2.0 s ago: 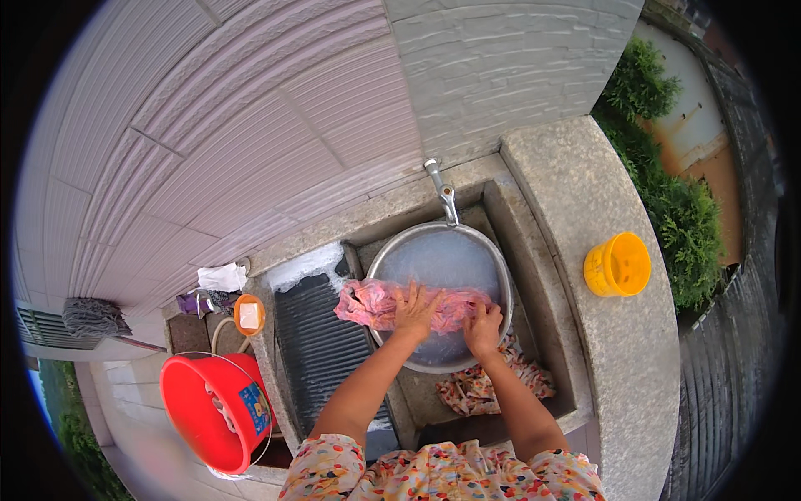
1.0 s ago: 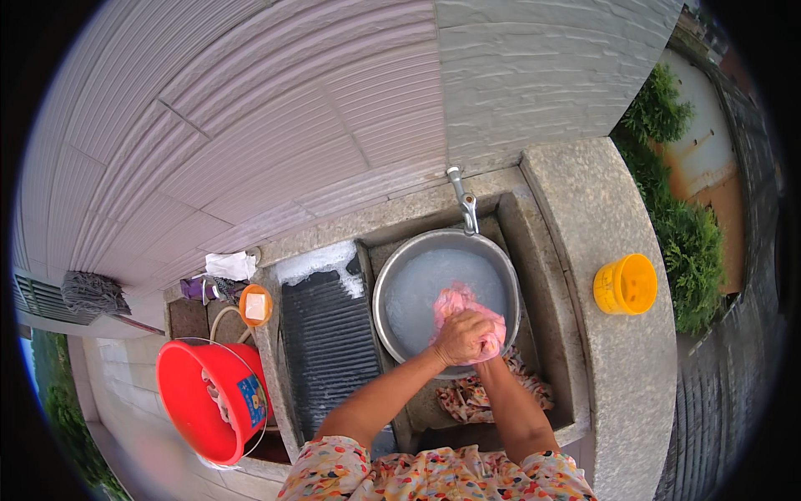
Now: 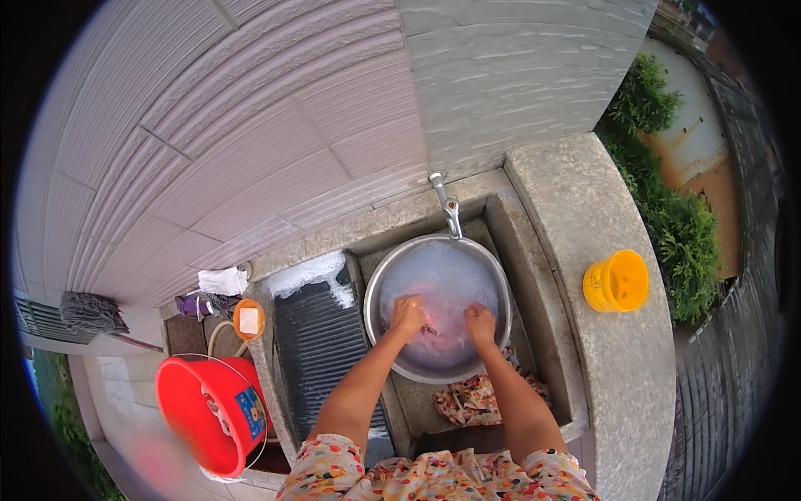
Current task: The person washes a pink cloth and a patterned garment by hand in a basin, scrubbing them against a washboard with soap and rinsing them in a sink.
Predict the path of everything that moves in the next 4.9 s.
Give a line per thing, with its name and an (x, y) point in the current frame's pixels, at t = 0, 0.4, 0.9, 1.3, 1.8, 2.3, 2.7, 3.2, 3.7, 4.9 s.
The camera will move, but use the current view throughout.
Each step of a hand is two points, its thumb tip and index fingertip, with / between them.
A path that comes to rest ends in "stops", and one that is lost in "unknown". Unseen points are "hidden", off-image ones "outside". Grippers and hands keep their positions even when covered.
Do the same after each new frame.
pink cloth: (441, 321) (449, 329) (453, 329) (468, 330) (461, 327) (451, 331) (453, 333) (448, 346) (433, 376) (463, 360)
left hand: (423, 317)/(425, 308) (443, 394)/(458, 390) (425, 345)/(429, 356) (450, 385)/(448, 349) (431, 338)/(423, 334) (433, 333)/(439, 342) (424, 343)/(435, 353) (406, 324)/(445, 302) (442, 301)/(433, 321) (439, 404)/(432, 389)
right hand: (454, 314)/(463, 311) (482, 306)/(442, 290) (464, 317)/(446, 302) (506, 289)/(470, 295) (457, 311)/(457, 300) (431, 356)/(426, 343) (441, 344)/(440, 338) (463, 323)/(441, 318) (413, 352)/(419, 333) (466, 349)/(474, 330)

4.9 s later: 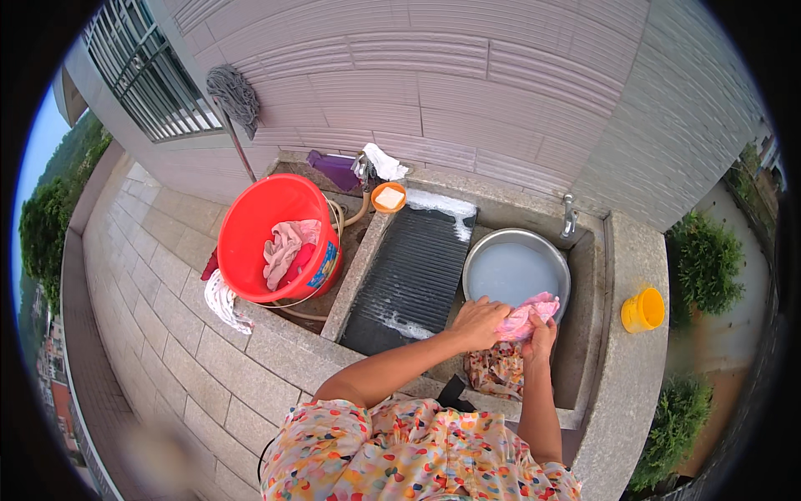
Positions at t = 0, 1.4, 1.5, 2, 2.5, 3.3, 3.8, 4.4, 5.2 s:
pink cloth: (524, 318) (166, 268) (191, 266) (224, 304) stops
multicolored patterned garment: (498, 369) (498, 369) (498, 369) (498, 369) (498, 369) (502, 371) (527, 349) (521, 272) (524, 234)
left hand: (500, 333)/(501, 318) (167, 287)/(159, 291) (188, 293)/(176, 292) (211, 299)/(207, 294) (306, 268)/(310, 257) (364, 311)/(368, 304) (499, 358)/(508, 325) (510, 256)/(515, 257) (528, 193)/(536, 190)
right hand: (530, 312)/(539, 306) (441, 287)/(445, 291) (436, 288)/(440, 293) (462, 311)/(466, 313) (487, 346)/(488, 345) (510, 398)/(525, 375) (550, 342)/(544, 335) (559, 307)/(551, 310) (547, 279)/(544, 277)

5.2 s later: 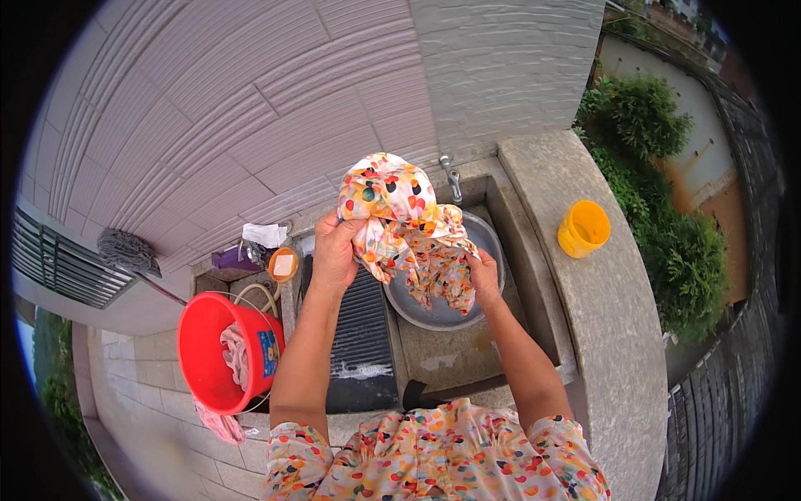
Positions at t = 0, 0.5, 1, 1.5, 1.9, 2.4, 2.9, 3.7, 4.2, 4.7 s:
multicolored patterned garment: (408, 232) (447, 260) (452, 267) (445, 284) (443, 253) (430, 247) (436, 254) (412, 256) (397, 233) (443, 271)
left hand: (359, 213)/(368, 202) (415, 295)/(411, 276) (445, 302)/(437, 287) (426, 300)/(422, 299) (449, 295)/(448, 279) (412, 249)/(416, 248) (394, 232)/(384, 230) (352, 195)/(352, 201) (399, 186)/(396, 180) (424, 287)/(427, 270)
right hand: (465, 253)/(460, 252) (466, 291)/(479, 261) (454, 313)/(461, 287) (474, 310)/(473, 299) (476, 248)/(470, 252) (502, 240)/(493, 248) (527, 261)/(528, 265) (515, 296)/(514, 295) (435, 281)/(457, 261) (478, 265)/(471, 242)

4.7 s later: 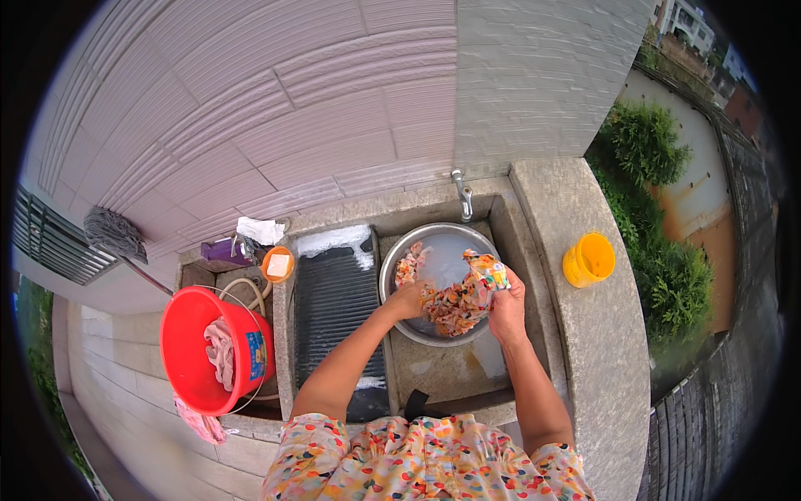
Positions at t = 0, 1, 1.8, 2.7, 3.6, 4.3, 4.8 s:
multicolored patterned garment: (458, 296) (373, 322) (377, 325) (381, 327) (377, 329) (374, 338) (367, 332)
left hand: (422, 301)/(426, 284) (303, 270)/(301, 262) (293, 269)/(282, 255) (377, 342)/(372, 328) (368, 295)/(361, 285) (348, 273)/(341, 270) (316, 234)/(312, 232)
right hand: (486, 288)/(482, 265) (371, 388)/(353, 371) (379, 371)/(382, 367) (384, 402)/(382, 401) (385, 406)/(385, 408) (359, 350)/(361, 347) (370, 345)/(371, 341)

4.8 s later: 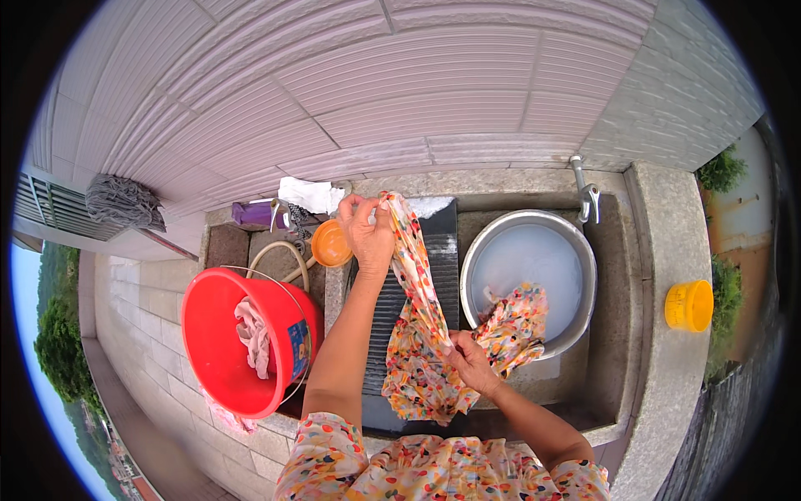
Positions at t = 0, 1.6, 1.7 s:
left hand: (389, 209)/(383, 206) (410, 240)/(409, 234) (416, 245)/(415, 239)

